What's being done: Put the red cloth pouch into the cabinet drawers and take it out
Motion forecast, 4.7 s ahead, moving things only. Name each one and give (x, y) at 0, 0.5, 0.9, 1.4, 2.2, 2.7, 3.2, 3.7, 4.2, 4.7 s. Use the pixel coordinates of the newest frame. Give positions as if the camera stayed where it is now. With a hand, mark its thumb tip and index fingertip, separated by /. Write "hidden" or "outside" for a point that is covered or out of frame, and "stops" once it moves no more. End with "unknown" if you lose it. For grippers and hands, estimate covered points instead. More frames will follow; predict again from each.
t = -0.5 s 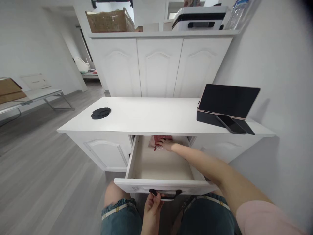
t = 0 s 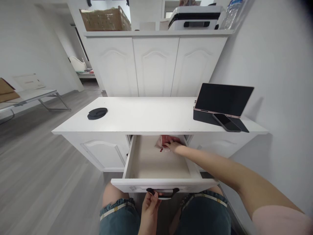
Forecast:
red patterned cloth: (166, 142) (170, 157) (170, 168) (156, 169) (143, 167) (122, 168) (133, 162) (158, 157) (183, 162) (189, 172)
white drawer with black handle: (161, 177) (161, 177) (161, 177) (161, 177) (161, 176) (161, 174) (160, 162) stops
left hand: (156, 193)/(155, 193) (156, 193)/(155, 192) (156, 194)/(155, 193) (157, 192)/(156, 191) (157, 191)/(156, 192) (155, 181)/(154, 183) (140, 159)/(143, 162) (156, 170)/(155, 168) (156, 169)/(153, 170) (156, 168)/(153, 172)
right hand: (171, 151)/(164, 145) (180, 168)/(165, 157) (184, 182)/(166, 171) (163, 182)/(150, 177) (145, 172)/(141, 172) (139, 167)/(128, 168) (135, 175)/(132, 171) (161, 172)/(155, 166) (186, 173)/(176, 166) (185, 180)/(182, 169)

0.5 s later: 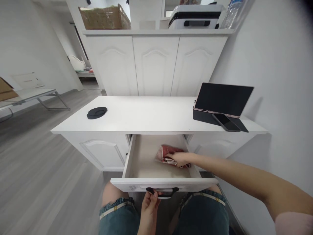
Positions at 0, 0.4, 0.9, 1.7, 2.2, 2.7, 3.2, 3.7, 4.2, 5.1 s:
red patterned cloth: (170, 156) (170, 167) (156, 169) (142, 167) (122, 168) (133, 161) (158, 157) (183, 162) (188, 171) (171, 175)
white drawer with black handle: (160, 176) (160, 176) (160, 177) (161, 176) (160, 173) (160, 162) stops
left hand: (155, 192)/(155, 192) (156, 193)/(155, 192) (156, 192)/(155, 190) (156, 191)/(155, 191) (155, 181)/(153, 183) (139, 159)/(143, 162) (156, 169)/(155, 168) (155, 168)/(153, 170) (155, 168)/(153, 172) (156, 169)/(152, 173)
right hand: (179, 167)/(165, 157) (184, 181)/(166, 171) (163, 181)/(150, 176) (145, 172)/(141, 172) (138, 167)/(128, 167) (135, 175)/(131, 170) (160, 171)/(155, 165) (185, 173)/(176, 166) (185, 180)/(182, 168) (167, 180)/(162, 173)

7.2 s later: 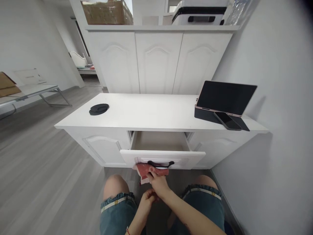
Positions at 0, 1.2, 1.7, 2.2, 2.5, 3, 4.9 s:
red patterned cloth: (149, 172) (183, 167) (174, 169) (166, 193) (162, 203) (164, 204) (179, 195)
white drawer with black handle: (161, 157) (160, 154) (160, 148) (159, 141) stops
white drawer with black handle: hidden hidden (166, 154) (166, 154) (166, 154) (166, 154) (161, 164)
left hand: (159, 194)/(158, 193) (159, 161)/(157, 166) (159, 154)/(157, 157) (159, 145)/(156, 150) (159, 141)/(155, 147) (158, 142)/(156, 147) (156, 169)/(154, 173)
right hand: (151, 179)/(146, 174) (180, 175)/(175, 164) (175, 170)/(172, 163) (168, 189)/(167, 181) (166, 197)/(166, 191) (169, 199)/(167, 200) (181, 186)/(174, 186)

